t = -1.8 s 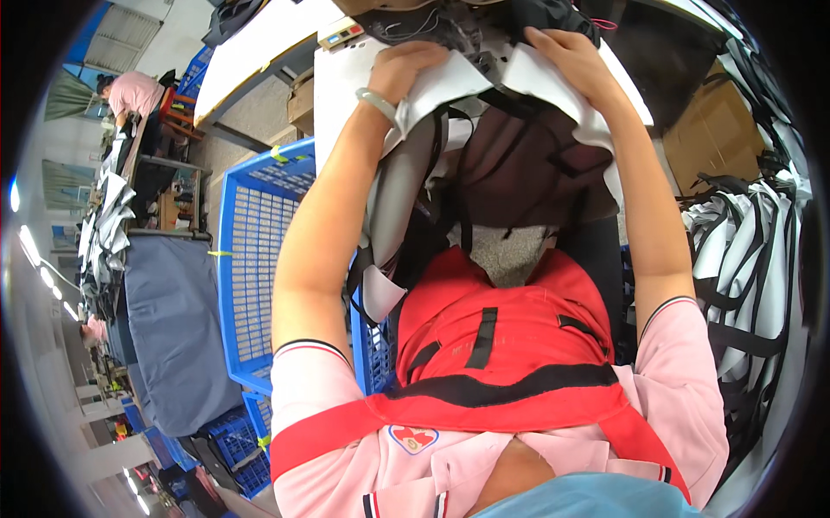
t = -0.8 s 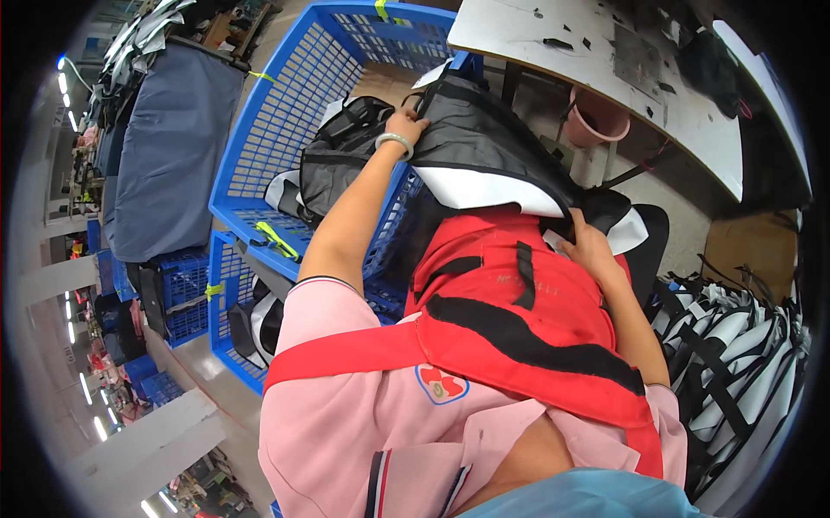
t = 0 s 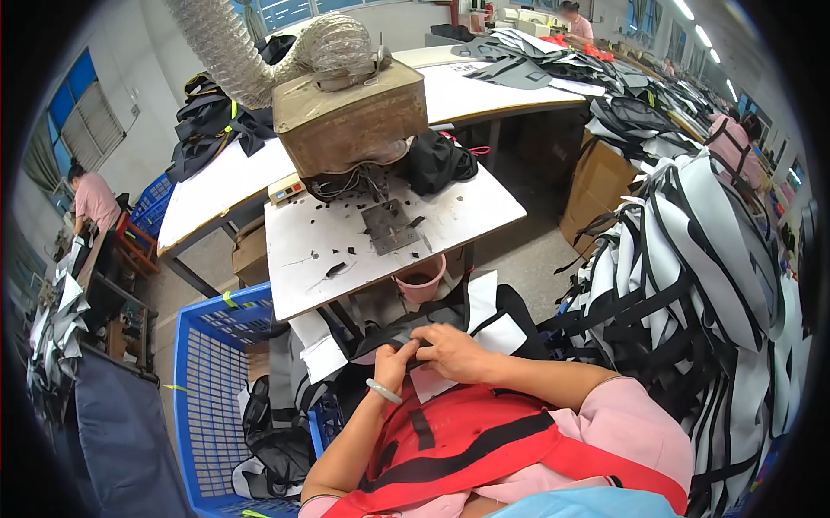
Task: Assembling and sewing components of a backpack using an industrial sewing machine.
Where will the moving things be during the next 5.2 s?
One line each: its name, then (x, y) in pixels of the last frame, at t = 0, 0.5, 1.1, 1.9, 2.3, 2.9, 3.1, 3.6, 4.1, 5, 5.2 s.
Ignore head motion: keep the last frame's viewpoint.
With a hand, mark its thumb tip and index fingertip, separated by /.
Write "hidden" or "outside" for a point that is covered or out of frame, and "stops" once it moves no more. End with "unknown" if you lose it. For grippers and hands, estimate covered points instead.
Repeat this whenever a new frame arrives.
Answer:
gray and white backpack panel with black straps: (469, 326) (479, 334) (459, 331) (508, 307) (478, 295) (463, 280) (461, 275) (460, 272) (454, 266) (485, 287) (503, 299)
gray and white backpack panel with black straps: (331, 356) (312, 357) (307, 380) (403, 341) (386, 344) (375, 323) (374, 318) (374, 315) (371, 305) (370, 330) (396, 355)
left hand: (416, 340)/(420, 340) (359, 377)/(370, 369) (378, 394)/(371, 390) (427, 257)/(431, 258) (399, 250)/(405, 250) (385, 223)/(385, 221) (386, 218)/(385, 215) (384, 215)/(384, 212) (378, 204)/(380, 199) (370, 238)/(375, 237) (447, 289)/(431, 278)
right hand: (425, 365)/(422, 357) (435, 375)/(431, 366) (402, 388)/(396, 381) (473, 259)/(467, 250) (440, 253)/(447, 246) (421, 219)/(418, 213) (417, 215)/(421, 212) (414, 211)/(419, 211) (409, 199)/(413, 203) (455, 225)/(455, 220) (457, 246)/(456, 237)

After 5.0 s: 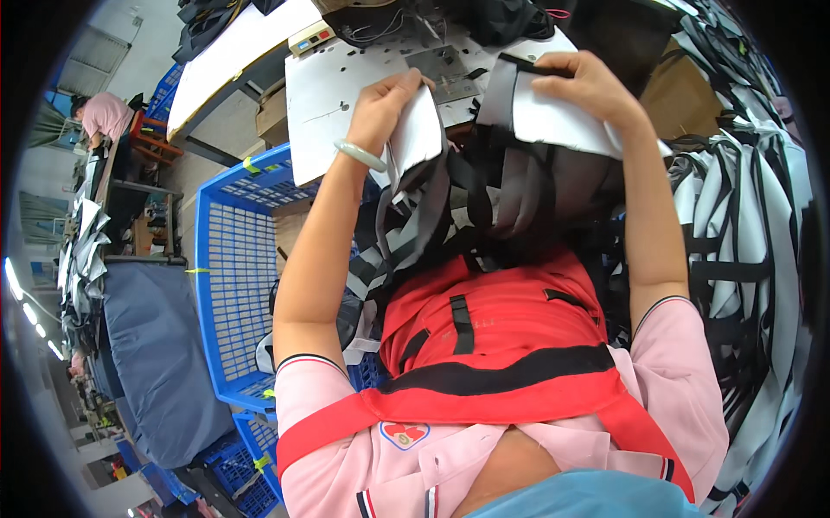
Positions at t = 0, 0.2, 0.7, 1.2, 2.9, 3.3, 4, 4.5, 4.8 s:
gray and white backpack panel with black straps: (558, 168) (578, 190) (582, 250) hidden hidden hidden hidden hidden hidden
gray and white backpack panel with black straps: (412, 194) (441, 235) (450, 258) (455, 251) (436, 233) (406, 252) (494, 223) (513, 193) (470, 222)
gray and white backpack panel with black mesh pocket: hidden hidden hidden hidden (300, 331) (300, 331) (381, 330) (432, 307) (413, 310)
left hand: (425, 82)/(430, 82) (519, 161)/(497, 142) (500, 183)/(508, 153) (503, 183)/(508, 178) (550, 265)/(558, 254) (454, 291)/(458, 282) (396, 283)/(393, 279) (447, 247)/(434, 249) (428, 251)/(410, 261)
right hand: (538, 86)/(538, 80) (542, 112)/(541, 99) (585, 240)/(600, 209) unknown

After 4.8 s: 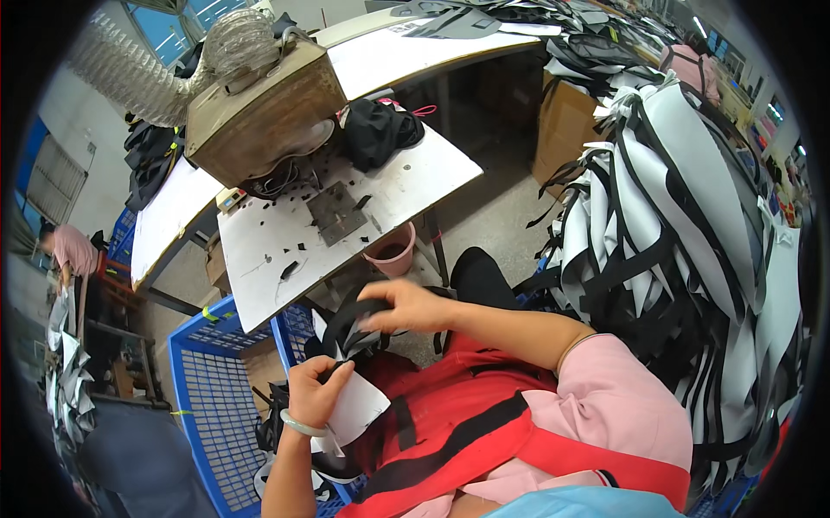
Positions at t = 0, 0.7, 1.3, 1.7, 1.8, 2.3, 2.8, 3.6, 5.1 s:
gray and white backpack panel with black straps: (376, 334) (380, 301) (365, 322) (374, 322) (383, 325) (403, 334) (414, 277) (398, 242) (346, 367)
gray and white backpack panel with black mesh pocket: (344, 414) (365, 418) (346, 408) (342, 422) (342, 421) (301, 416) (299, 348) (304, 309) (294, 428)
left hand: (351, 367)/(341, 378) (370, 373)/(356, 384) (358, 355)/(353, 353) (370, 366)/(365, 357) (372, 366)/(368, 357) (330, 336)/(331, 329) (336, 237)/(339, 234) (322, 203)/(325, 199) (288, 380)/(287, 370)
right hand: (372, 327)/(362, 312) (372, 340)/(354, 324) (411, 291)/(405, 295) (411, 287)/(398, 260) (391, 328)/(365, 306) (374, 319)/(369, 304) (363, 237)/(368, 232) (345, 202)/(349, 194) (425, 324)/(419, 318)

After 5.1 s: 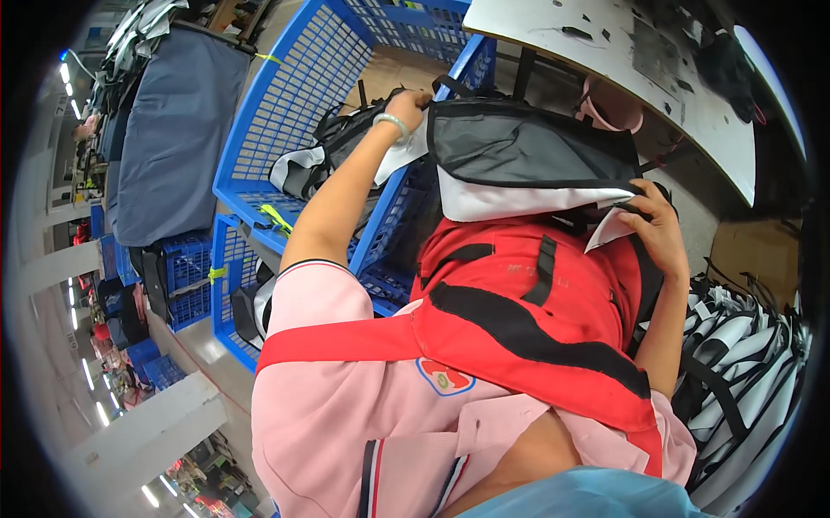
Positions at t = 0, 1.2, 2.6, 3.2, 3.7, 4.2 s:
gray and white backpack panel with black straps: (525, 158) (644, 224) (677, 176) (678, 171) stops
gray and white backpack panel with black mesh pocket: (396, 149) (482, 138) (565, 91) (565, 84) (572, 81) (553, 73)
left hand: (434, 104)/(441, 96) (627, 107)/(607, 111) (680, 61)/(675, 53) (677, 51)/(672, 44) (675, 43)/(672, 38) (654, 19)/(653, 16)
right hand: (626, 222)/(625, 210) (678, 258)/(688, 243) (711, 116)/(711, 119) (710, 107)/(708, 109) (711, 95)/(707, 97) (730, 130)/(727, 129)

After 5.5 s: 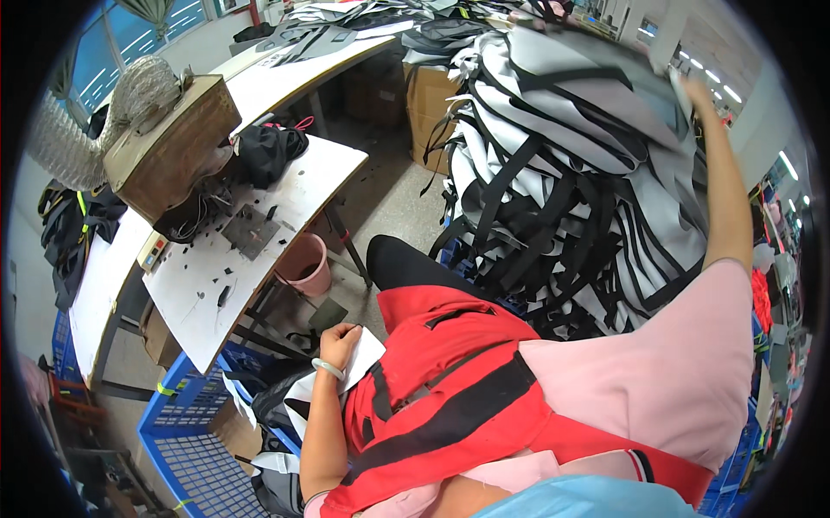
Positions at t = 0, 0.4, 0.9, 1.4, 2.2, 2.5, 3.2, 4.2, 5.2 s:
gray and white backpack panel with black straps: (610, 78) (564, 100) (564, 100) hidden hidden hidden hidden hidden hidden
gray and white backpack panel with black mesh pocket: (311, 386) (300, 399) (301, 411) (299, 409) (289, 414) (306, 364) (387, 387) (348, 253) (325, 252)
gray and white backpack panel with white labels: hidden hidden hidden (227, 422) (229, 420) (230, 407) (212, 396) (287, 321) (271, 314)
left hand: (357, 329)/(357, 332) (351, 336)/(351, 340) (354, 336)/(352, 338) (361, 322)/(355, 325) (256, 439)/(245, 420) (257, 413)/(247, 394) (394, 315)/(389, 326) (247, 235)/(251, 239) (219, 225)/(217, 224)
right hand: (666, 81)/(676, 86) (627, 55)/(623, 47) (559, 112)/(554, 91) (302, 118)/(294, 124) (316, 324)/(308, 331) (350, 230)/(326, 242) (478, 322)/(312, 287) (275, 206)/(271, 215) (246, 200)/(245, 202)

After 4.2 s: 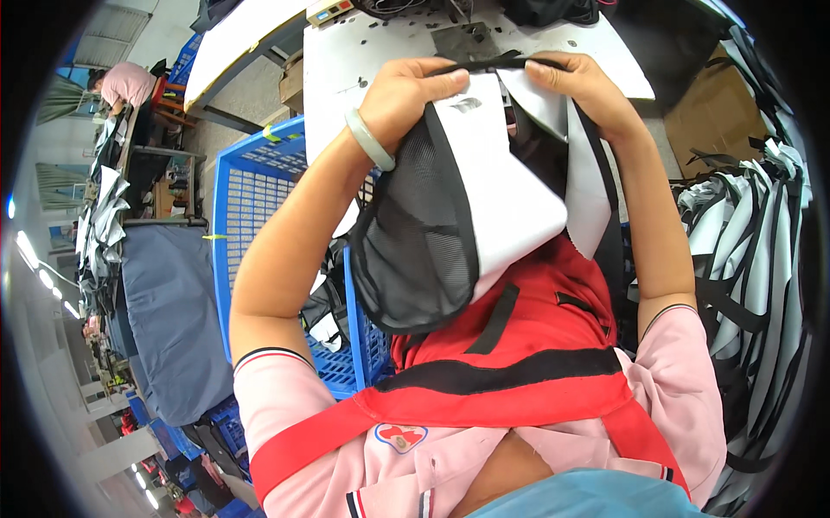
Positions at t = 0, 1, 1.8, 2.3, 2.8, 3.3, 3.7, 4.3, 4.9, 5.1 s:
gray and white backpack panel with black mesh pocket: (564, 188) (547, 150) (443, 261) (422, 245) (469, 224) (484, 232) (501, 227) (514, 230) (588, 181) (578, 163)
gray and white backpack panel with white labels: (447, 188) (446, 154) (347, 217) (338, 218) (334, 206) (334, 206) (349, 183) (375, 247) (422, 198) (424, 171)
left hand: (466, 78)/(472, 80) (444, 36)/(446, 31) (485, 181)/(486, 183) (332, 223)/(350, 224) (463, 186)/(475, 191) (416, 209)/(434, 189) (426, 181)/(422, 180) (473, 195)/(460, 199) (492, 89)/(491, 93) (480, 72)/(475, 71)
right hand: (526, 70)/(517, 69) (497, 30)/(497, 29) (515, 243)/(515, 242) (525, 210)/(523, 204) (480, 228)/(476, 218) (487, 231)/(486, 222) (490, 254)/(490, 242) (501, 219)/(492, 211) (575, 131)/(579, 114) (559, 112)/(575, 101)

